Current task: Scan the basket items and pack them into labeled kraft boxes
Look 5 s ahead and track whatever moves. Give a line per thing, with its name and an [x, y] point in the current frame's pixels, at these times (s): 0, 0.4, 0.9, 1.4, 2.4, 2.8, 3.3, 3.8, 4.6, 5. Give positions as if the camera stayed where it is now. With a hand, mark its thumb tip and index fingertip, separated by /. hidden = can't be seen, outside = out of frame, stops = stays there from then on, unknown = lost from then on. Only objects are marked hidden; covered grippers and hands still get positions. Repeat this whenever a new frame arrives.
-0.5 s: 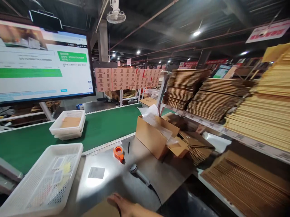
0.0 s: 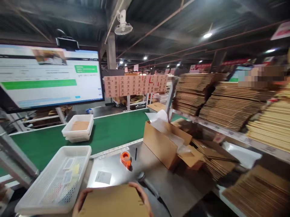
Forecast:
small kraft box: [113, 203] [115, 187] [106, 189] [110, 194] outside outside outside outside outside outside
thin adhesive liner strip: hidden hidden [112, 166] [118, 167] outside hidden hidden hidden hidden hidden

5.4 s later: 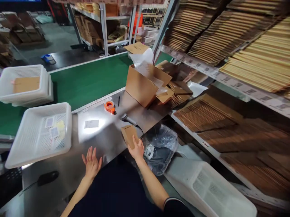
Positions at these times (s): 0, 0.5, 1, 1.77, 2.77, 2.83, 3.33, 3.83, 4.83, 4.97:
small kraft box: [130, 136] [125, 146] [123, 137] [144, 167] [108, 144] stops
white shipping label: [92, 124] [92, 124] [92, 124] [92, 124] [90, 121] [92, 121] [108, 143] [109, 136] [111, 154] [111, 156]
left hand: [100, 158]/[95, 149] [116, 158]/[104, 136] [117, 158]/[105, 145] [92, 145]/[88, 139] [88, 123]/[88, 124] [90, 122]/[91, 123] [102, 142]/[103, 141] [107, 143]/[107, 144] [108, 146]/[110, 148] [108, 147]/[110, 148]
right hand: [130, 147]/[134, 138] [135, 156]/[136, 147] unknown

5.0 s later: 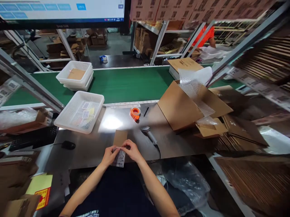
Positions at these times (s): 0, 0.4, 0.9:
white shipping label: [120, 158] [118, 157] [119, 146]
left hand: [120, 148]/[121, 150] [119, 147]/[118, 153] [116, 155]/[114, 160]
right hand: [121, 148]/[122, 148] [119, 148]/[120, 148] [123, 138]/[123, 138]

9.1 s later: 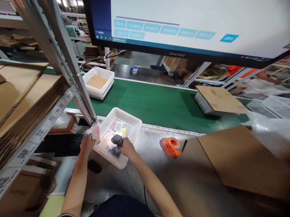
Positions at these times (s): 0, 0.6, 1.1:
handheld barcode scanner: [118, 140] [134, 154] [126, 150]
small pink item packet: [95, 133] [113, 130] [110, 139]
left hand: [95, 139]/[94, 139] [119, 141]/[114, 132] [111, 133]/[108, 129]
right hand: [118, 146]/[120, 142] [132, 160]/[134, 157] [125, 155]/[128, 153]

